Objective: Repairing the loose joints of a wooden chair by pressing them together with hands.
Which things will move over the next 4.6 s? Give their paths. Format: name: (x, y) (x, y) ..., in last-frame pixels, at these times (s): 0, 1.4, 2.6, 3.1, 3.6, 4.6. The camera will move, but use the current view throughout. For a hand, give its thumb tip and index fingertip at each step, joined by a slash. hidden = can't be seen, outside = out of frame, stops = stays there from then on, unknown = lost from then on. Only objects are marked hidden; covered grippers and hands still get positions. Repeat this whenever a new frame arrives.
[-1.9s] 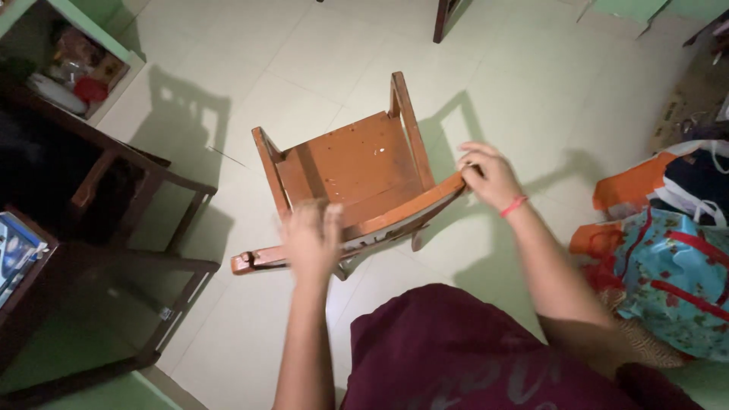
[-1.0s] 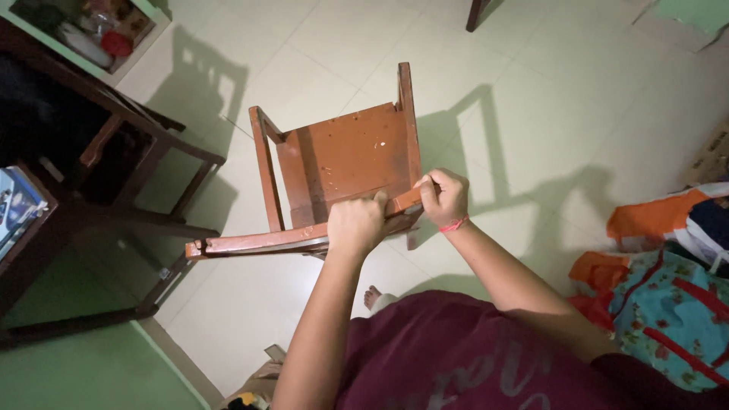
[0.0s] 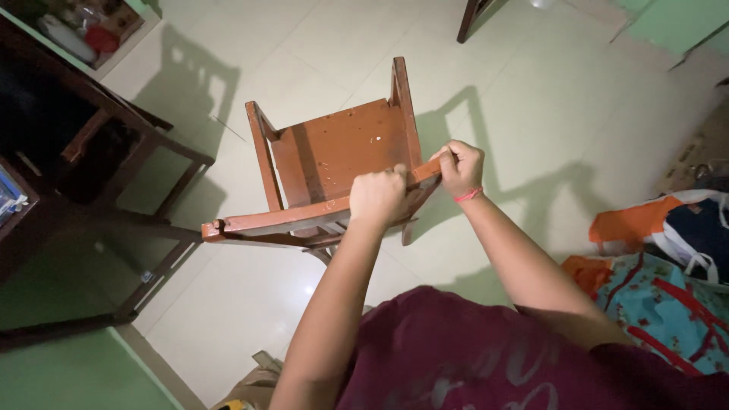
orange-brown wooden armchair: (346, 169) (265, 174) (254, 156) (270, 164) (300, 165) (340, 156)
left hand: (418, 186)/(395, 182) (211, 190)/(224, 202) (189, 159)/(201, 173) (189, 161)/(200, 174) (192, 169)/(201, 174) (397, 188)/(369, 179)
right hand: (446, 150)/(441, 159) (207, 220)/(228, 222) (194, 183)/(209, 190) (312, 131)/(273, 111) (415, 149)/(351, 113) (454, 156)/(435, 158)

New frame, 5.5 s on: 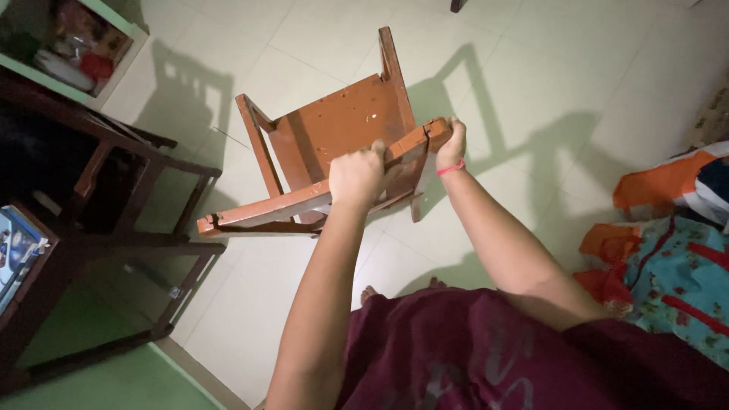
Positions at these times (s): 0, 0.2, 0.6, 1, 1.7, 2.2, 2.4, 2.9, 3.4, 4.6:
orange-brown wooden armchair: (342, 148) (338, 150) (290, 168) (274, 161) (254, 140) (257, 142) (256, 148) (274, 157) (311, 143) (317, 120)
left hand: (403, 168)/(377, 160) (403, 176)/(380, 149) (206, 222)/(203, 211) (208, 207)/(241, 209) (208, 179)/(230, 187) (203, 170)/(221, 178) (200, 178)/(221, 187) (160, 224)/(185, 211) (363, 187)/(349, 141) (390, 134)/(364, 132)
right hand: (459, 117)/(441, 118) (465, 117)/(448, 117) (407, 151)/(415, 133) (217, 210)/(248, 205) (199, 175)/(226, 181) (199, 170)/(225, 177) (194, 181)/(223, 184) (346, 166)/(368, 144) (458, 137)/(451, 128) (457, 101)/(435, 106)

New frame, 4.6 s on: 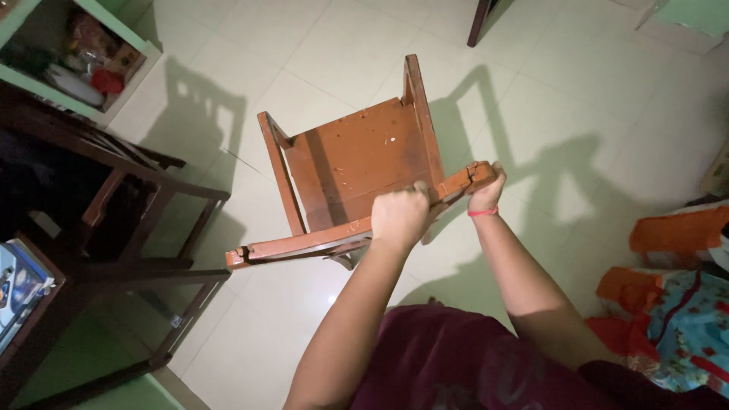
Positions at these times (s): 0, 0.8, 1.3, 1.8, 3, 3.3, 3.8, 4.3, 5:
orange-brown wooden armchair: (358, 178) (348, 193) (312, 195) (297, 180) (279, 164) (280, 173) (298, 172) (337, 164) (353, 143)
left hand: (446, 208)/(417, 204) (412, 240)/(399, 218) (243, 240)/(262, 248) (247, 226)/(272, 234) (229, 194)/(252, 204) (234, 210)/(253, 217) (210, 204)/(209, 191) (417, 196)/(405, 180) (428, 174)/(406, 164)
right hand: (501, 162)/(477, 165) (509, 183)/(499, 176) (271, 251)/(291, 233) (273, 221)/(296, 229) (256, 188)/(274, 197) (253, 210)/(272, 214) (490, 180)/(514, 163) (469, 167)/(457, 166) (469, 145)/(459, 150)

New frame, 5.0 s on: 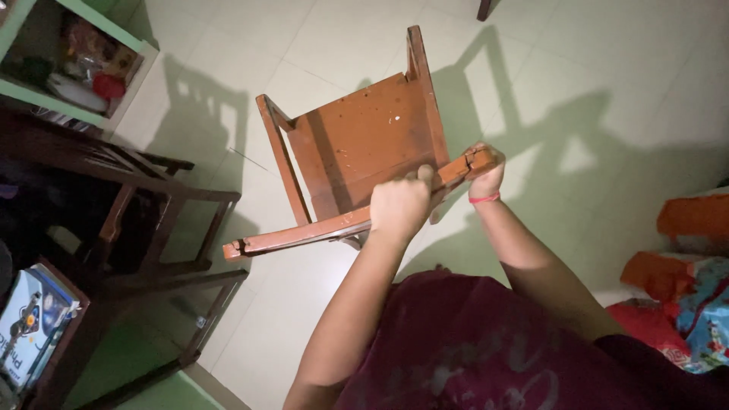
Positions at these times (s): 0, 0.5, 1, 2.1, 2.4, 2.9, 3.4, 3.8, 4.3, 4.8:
orange-brown wooden armchair: (362, 159) (363, 146) (354, 160) (288, 171) (280, 163) (273, 150) (273, 141) (279, 144) (297, 154) (322, 144)
left hand: (445, 193)/(420, 183) (456, 166)/(429, 159) (449, 179)/(430, 164) (247, 218)/(273, 219) (245, 210)/(270, 217) (236, 190)/(259, 194) (227, 172)/(249, 178) (224, 169)/(246, 174) (209, 200)/(237, 191) (374, 169)/(346, 133)
right hand: (488, 149)/(476, 154) (495, 125)/(479, 128) (500, 129)/(492, 143) (264, 210)/(291, 212) (270, 198)/(291, 204) (257, 180)/(274, 185) (247, 163)/(265, 169) (242, 163)/(266, 167) (259, 202)/(277, 176) (499, 119)/(472, 107)

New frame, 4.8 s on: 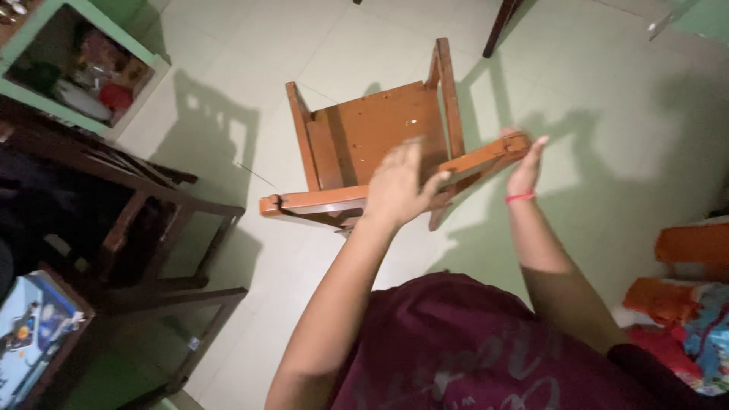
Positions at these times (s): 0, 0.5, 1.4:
orange-brown wooden armchair: (382, 153) (392, 155) (397, 137)
left hand: (446, 175)/(416, 141) (488, 171)/(453, 165) (482, 149)/(451, 147)
right hand: (547, 138)/(513, 128) (510, 152)/(488, 146) (502, 135)/(480, 134)

